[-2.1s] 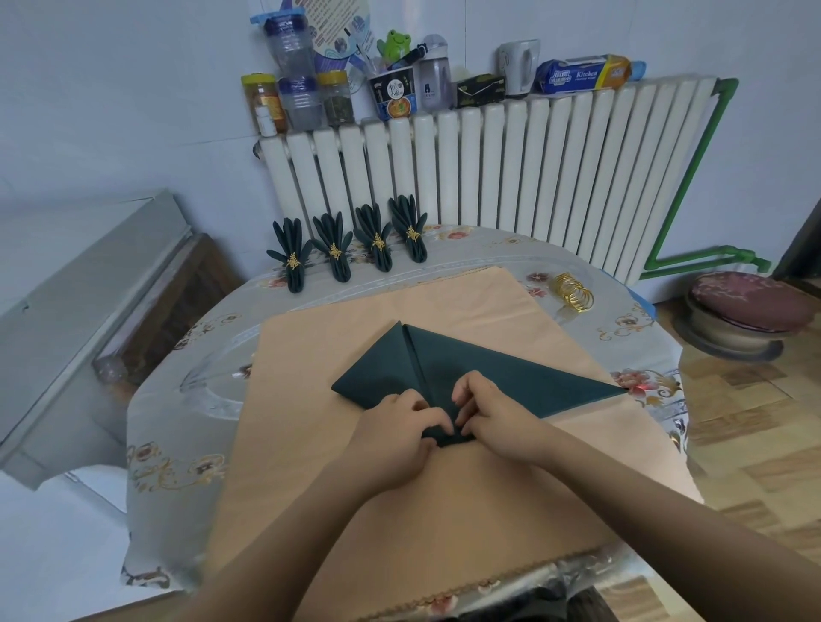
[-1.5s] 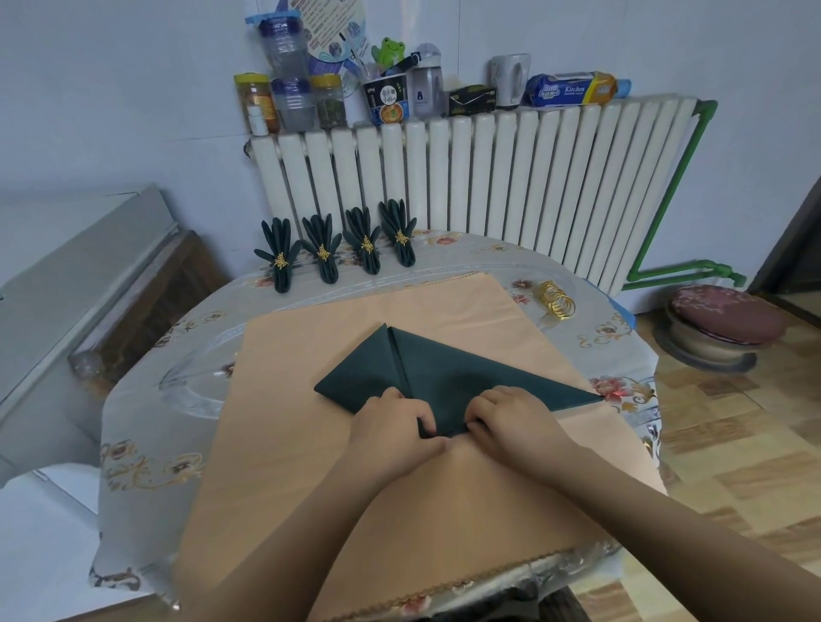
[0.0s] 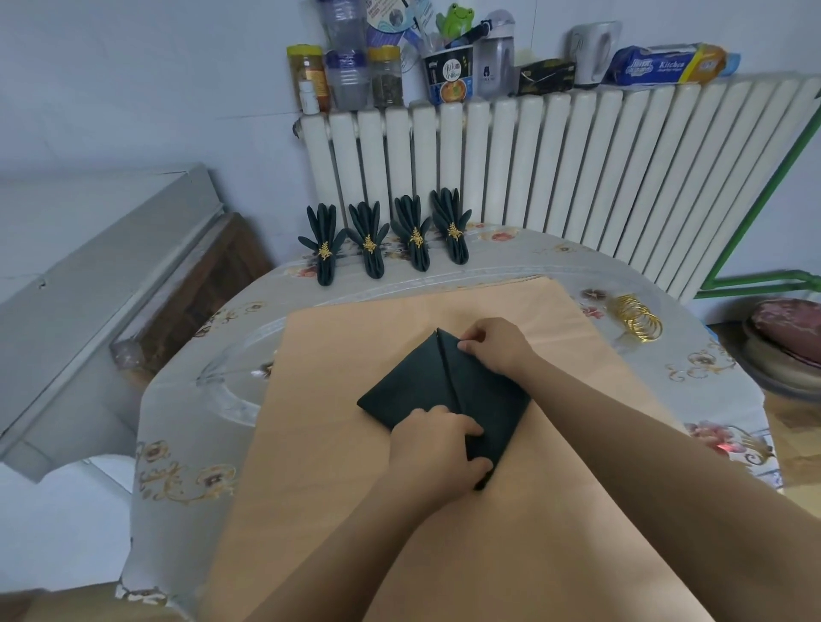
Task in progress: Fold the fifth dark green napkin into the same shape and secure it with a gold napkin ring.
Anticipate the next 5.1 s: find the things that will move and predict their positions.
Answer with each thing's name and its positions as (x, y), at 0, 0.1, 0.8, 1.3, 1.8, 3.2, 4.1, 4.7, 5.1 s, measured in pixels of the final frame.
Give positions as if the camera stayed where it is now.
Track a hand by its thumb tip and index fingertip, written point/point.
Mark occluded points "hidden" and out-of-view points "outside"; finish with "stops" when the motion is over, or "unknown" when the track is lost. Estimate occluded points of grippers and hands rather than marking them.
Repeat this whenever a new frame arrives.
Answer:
dark green napkin: (449, 395) (445, 396) (446, 393) (457, 391) (482, 526) (477, 496) (477, 469) stops
left hand: (494, 451)/(485, 414) (492, 447)/(482, 414) (452, 425)/(480, 416) (462, 433)/(486, 429) (533, 480)/(520, 462) (424, 508)/(466, 500) (466, 493)/(435, 542) (439, 488)/(425, 508) (447, 488)/(468, 468)
right hand: (459, 342)/(461, 344) (457, 343)/(460, 346) (478, 378)/(474, 377) (477, 492)/(481, 489) (581, 481)/(568, 479) (545, 490)/(538, 496) (530, 503)/(520, 473) (534, 474)/(534, 479) (543, 470)/(540, 479)

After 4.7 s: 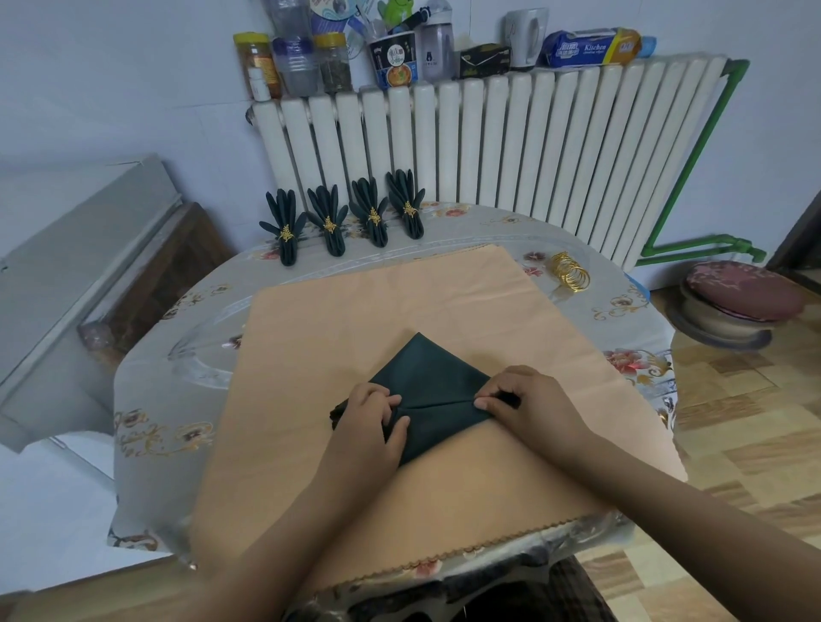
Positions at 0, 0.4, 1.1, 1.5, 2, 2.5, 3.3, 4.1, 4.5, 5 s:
dark green napkin: (426, 400) (432, 401) (430, 408) (419, 410) (436, 426) (443, 409) (433, 422) (418, 423) (416, 429) (448, 373)
left hand: (399, 419)/(384, 431) (404, 415)/(423, 403) (417, 398)/(428, 393) (453, 378)/(453, 358) (454, 378)/(444, 383) (440, 401)/(444, 360) (440, 404)/(442, 401) (447, 413)/(431, 396) (448, 416)/(430, 405) (425, 355)/(427, 359)
right hand: (478, 401)/(478, 404) (487, 397)/(483, 402) (456, 396)/(459, 401) (455, 393)/(460, 398) (458, 409)/(470, 408) (472, 401)/(465, 394) (488, 404)/(482, 401) (468, 401)/(469, 385) (468, 393)/(473, 385) (466, 375)/(468, 371)

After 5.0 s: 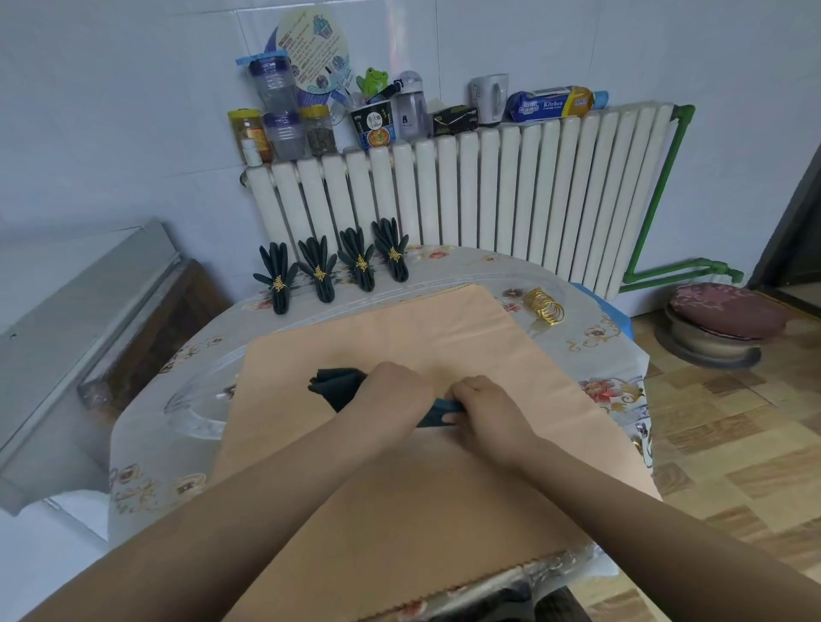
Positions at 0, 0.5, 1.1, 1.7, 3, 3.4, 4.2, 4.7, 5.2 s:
dark green napkin: (430, 410) (393, 444) (395, 439) (408, 438) (448, 332) (458, 311) (445, 329) (427, 354) (413, 389)
gold leaf napkin ring: hidden hidden hidden hidden (548, 301) (604, 315) (517, 308) (456, 346) (430, 387)
left hand: (407, 395)/(409, 399) (381, 462)/(350, 439) (389, 445)/(362, 414) (392, 451)/(396, 430) (449, 321)/(441, 319) (454, 303)/(445, 302) (442, 318)/(438, 319) (437, 344)/(435, 341) (424, 381)/(426, 378)
right hand: (448, 411)/(450, 407) (449, 437)/(447, 434) (443, 423)/(436, 420) (437, 439)/(439, 433) (475, 331)/(480, 328) (536, 320)/(564, 297) (509, 330)/(507, 309) (453, 367)/(446, 338) (424, 400)/(436, 383)

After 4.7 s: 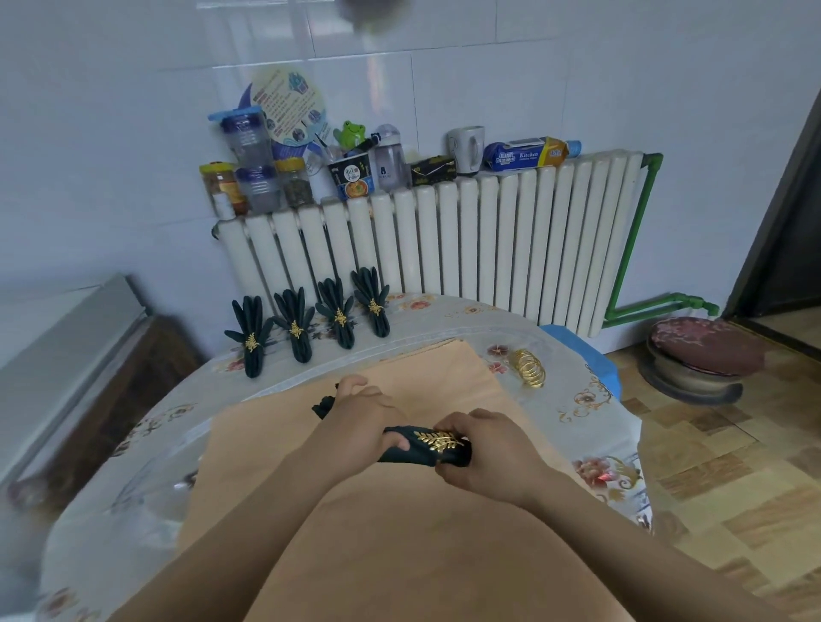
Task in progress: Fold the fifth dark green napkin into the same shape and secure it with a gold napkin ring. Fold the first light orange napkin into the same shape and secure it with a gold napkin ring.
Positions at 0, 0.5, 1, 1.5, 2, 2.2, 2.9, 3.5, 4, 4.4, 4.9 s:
dark green napkin: (408, 444) (393, 486) (397, 499) (393, 471) (402, 339) (411, 309) (413, 291) stops
gold leaf napkin ring: (439, 442) (411, 490) (403, 510) (397, 478) (405, 344) (413, 312) (415, 295) stops
left hand: (418, 431)/(417, 424) (405, 476)/(408, 468) (377, 476)/(358, 478) (369, 463)/(376, 466) (385, 338)/(390, 341) (403, 310)/(403, 312) (404, 292)/(404, 298) (392, 308)/(398, 311) (386, 487)/(392, 485) outside outside
right hand: (436, 459)/(428, 423) (405, 501)/(418, 475) (394, 476)/(410, 487) (403, 461)/(405, 471) (412, 338)/(413, 341) (419, 307)/(420, 309) (419, 286)/(422, 293) (425, 305)/(420, 301) (413, 482)/(398, 470) outside/(408, 617) outside

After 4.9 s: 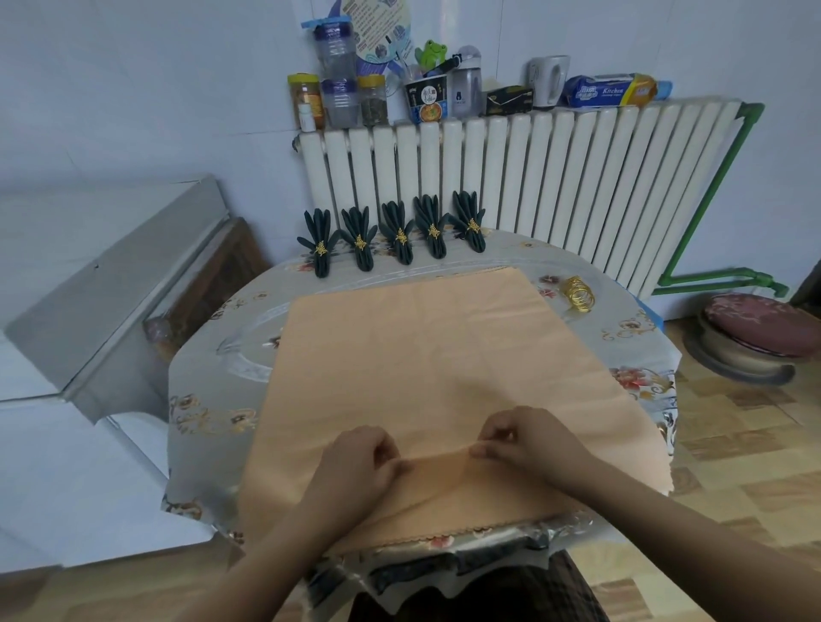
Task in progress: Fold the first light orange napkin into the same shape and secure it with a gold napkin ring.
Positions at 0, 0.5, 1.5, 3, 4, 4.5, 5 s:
light orange napkin: (436, 385) (433, 387) (408, 365) (390, 365) (408, 363) (421, 353) (443, 356)
left hand: (413, 456)/(398, 460) (405, 386)/(392, 390) (361, 311)/(358, 315) (324, 324)/(332, 315) (370, 381)/(369, 350) (374, 382)/(369, 350) (416, 330)/(413, 309)
right hand: (466, 449)/(479, 453) (458, 372)/(469, 380) (424, 302)/(428, 304) (380, 341)/(377, 338) (422, 351)/(405, 345) (420, 396)/(418, 395) (420, 397)/(418, 393)

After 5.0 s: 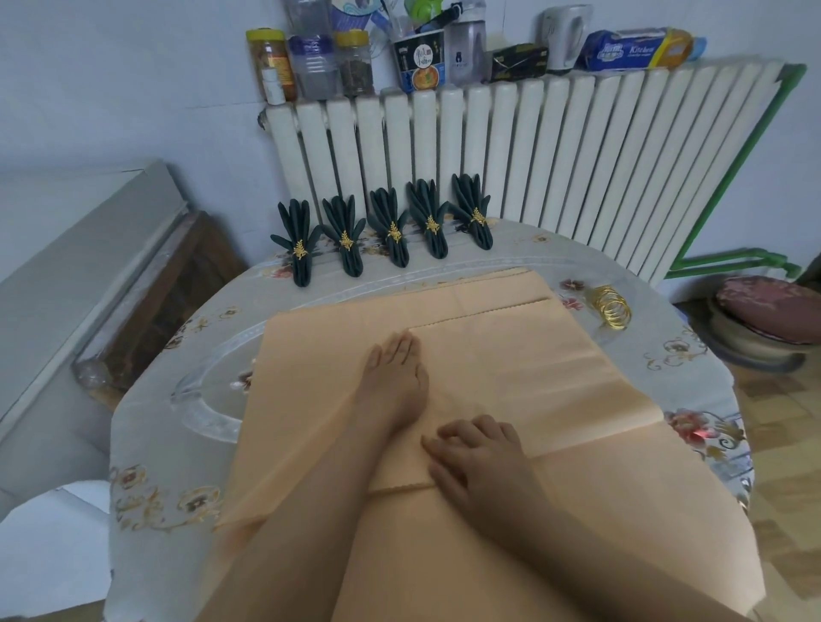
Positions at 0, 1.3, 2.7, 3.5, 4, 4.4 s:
light orange napkin: (455, 398) (458, 400) (434, 425) (454, 400) (461, 397) (462, 393)
left hand: (419, 361)/(414, 331) (421, 353)/(409, 324) (394, 492)/(397, 477) (397, 362)/(417, 369) (391, 349)/(397, 330) (397, 343)/(404, 324)
right hand: (432, 465)/(427, 451) (505, 337)/(500, 340) (439, 479)/(444, 484) (430, 428)/(438, 424) (433, 456)/(435, 459) (435, 451)/(437, 461)

